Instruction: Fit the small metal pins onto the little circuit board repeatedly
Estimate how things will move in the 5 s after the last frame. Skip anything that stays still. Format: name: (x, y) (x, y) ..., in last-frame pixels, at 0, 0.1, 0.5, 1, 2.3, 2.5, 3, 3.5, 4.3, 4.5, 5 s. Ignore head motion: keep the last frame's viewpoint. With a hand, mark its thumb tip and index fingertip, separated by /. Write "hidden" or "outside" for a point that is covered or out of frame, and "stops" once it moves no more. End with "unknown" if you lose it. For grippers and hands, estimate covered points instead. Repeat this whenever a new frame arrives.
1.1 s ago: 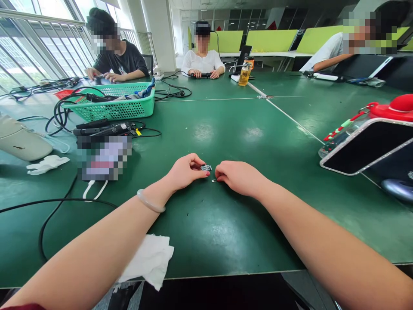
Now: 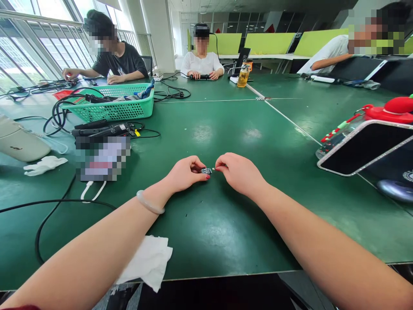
small blue circuit board: (206, 171) (206, 171) (205, 171) (205, 165) hidden hidden hidden hidden (200, 161) (201, 161) (207, 163)
left hand: (210, 178)/(202, 170) (210, 179)/(202, 170) (210, 179)/(202, 169) (210, 170)/(205, 162) (153, 152)/(155, 150) (153, 149)/(154, 146) (207, 160)/(211, 154) (197, 155)/(200, 162) (203, 161)/(206, 159) (204, 163)/(206, 158) (206, 169)/(210, 159)
right hand: (219, 167)/(218, 171) (216, 167)/(214, 171) (212, 168)/(209, 170) (209, 168)/(211, 168) (218, 164)/(217, 168) (218, 165)/(217, 169) (211, 176)/(210, 170) (207, 180)/(205, 178) (212, 165)/(211, 165) (212, 166)/(211, 166) (214, 167)/(214, 159)

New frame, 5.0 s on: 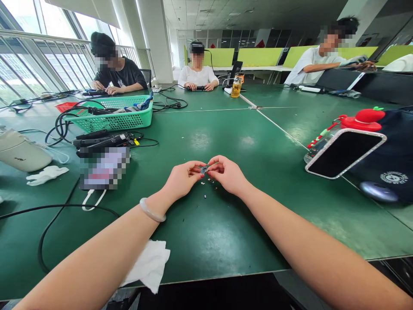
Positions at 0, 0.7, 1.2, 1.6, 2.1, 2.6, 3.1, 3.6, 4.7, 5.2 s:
small blue circuit board: (203, 171) (204, 173) (195, 171) (196, 170) (197, 171) (200, 175) stops
right hand: (209, 174)/(209, 167) (209, 175)/(206, 166) (211, 180)/(213, 179) (210, 179)/(210, 180) (205, 182)/(206, 185) (205, 174)/(205, 177) (206, 174)/(204, 176) (205, 175)/(206, 175) (217, 190)/(218, 188) (215, 187)/(214, 189)

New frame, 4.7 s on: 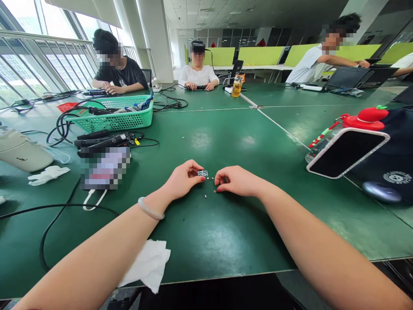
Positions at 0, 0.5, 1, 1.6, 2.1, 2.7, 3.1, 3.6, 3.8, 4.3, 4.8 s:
small metal pin: (206, 195) (206, 195) (206, 195) (206, 195) (206, 195) (206, 195) (206, 195) (206, 195) (206, 195) (205, 196) (208, 179)
small metal pin: (215, 191) (212, 189) (211, 184) (210, 177) hidden hidden hidden hidden hidden hidden hidden
left hand: (205, 178)/(202, 172) (204, 179)/(200, 172) (204, 179)/(200, 172) (206, 181)/(200, 174) (208, 185)/(201, 178) (209, 185)/(201, 178) (208, 185)/(201, 178) (208, 185)/(201, 178) (208, 186)/(202, 179) (204, 176)/(198, 171) (206, 177)/(198, 172)
right hand: (217, 190)/(218, 188) (215, 187)/(214, 188) (213, 187)/(214, 187) (212, 175)/(209, 179) (206, 176)/(207, 179) (208, 176)/(208, 178) (210, 175)/(207, 178) (208, 177)/(209, 178) (208, 177)/(208, 177) (208, 196)/(206, 196) (210, 173)/(211, 175)

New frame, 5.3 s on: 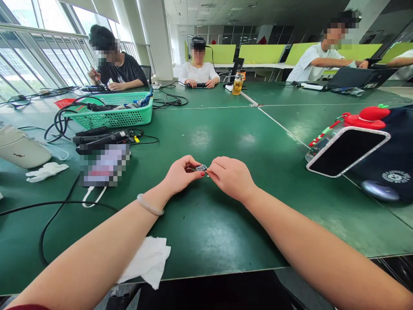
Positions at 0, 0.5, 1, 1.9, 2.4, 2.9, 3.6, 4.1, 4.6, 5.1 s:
small blue circuit board: (201, 168) (199, 167) (203, 171) (201, 173) (202, 169) (191, 164) hidden hidden hidden hidden
left hand: (206, 175)/(198, 169) (204, 172)/(197, 168) (206, 175)/(201, 170) (206, 179)/(202, 174) (206, 174)/(201, 168) (191, 164)/(195, 159) (157, 161)/(158, 159) (167, 155)/(172, 154) (198, 167)/(204, 165) (198, 168)/(203, 168)
right hand: (208, 170)/(213, 174) (212, 175)/(210, 173) (212, 173)/(212, 176) (208, 171)/(206, 175) (208, 171)/(207, 170) (203, 170)/(205, 168) (213, 169)/(212, 173) (208, 174)/(206, 176) (204, 179)/(202, 177) (204, 177)/(205, 179)

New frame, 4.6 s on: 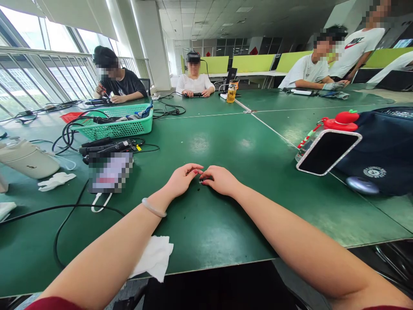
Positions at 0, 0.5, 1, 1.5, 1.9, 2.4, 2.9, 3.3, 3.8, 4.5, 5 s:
left hand: (197, 170)/(202, 169) (197, 171)/(201, 172) (199, 174)/(203, 169) (202, 177)/(204, 170) (200, 177)/(203, 170) (203, 177)/(204, 167) (202, 177)/(203, 167) (204, 179)/(204, 166) (195, 174)/(199, 169) stops
right hand: (203, 182)/(201, 180) (203, 180)/(204, 182) (204, 179)/(205, 181) (204, 175)/(205, 180) (203, 172)/(205, 178) (205, 167)/(206, 174) (203, 170)/(206, 176) (203, 172)/(204, 176) (200, 186)/(199, 179) (206, 186)/(204, 185) (203, 185)/(206, 186)

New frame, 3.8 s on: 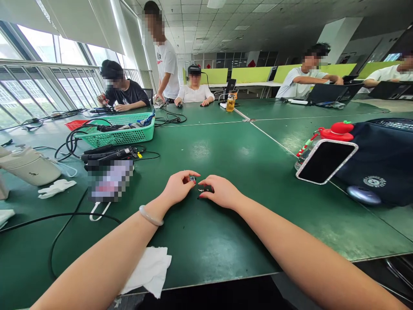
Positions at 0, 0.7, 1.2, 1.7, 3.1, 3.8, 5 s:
small blue circuit board: (192, 178) (195, 180) (197, 181) (197, 182) (199, 184) stops
left hand: (195, 183)/(199, 178) (196, 183)/(198, 178) (197, 184)/(199, 179) (197, 184)/(199, 180) (199, 188)/(199, 183) (203, 190)/(200, 185) (204, 192)/(200, 186)
right hand: (200, 194)/(199, 188) (206, 194)/(204, 194) (203, 193)/(206, 195) (209, 186)/(206, 191) (206, 188)/(209, 190) (204, 185)/(206, 187) (203, 185)/(205, 189)

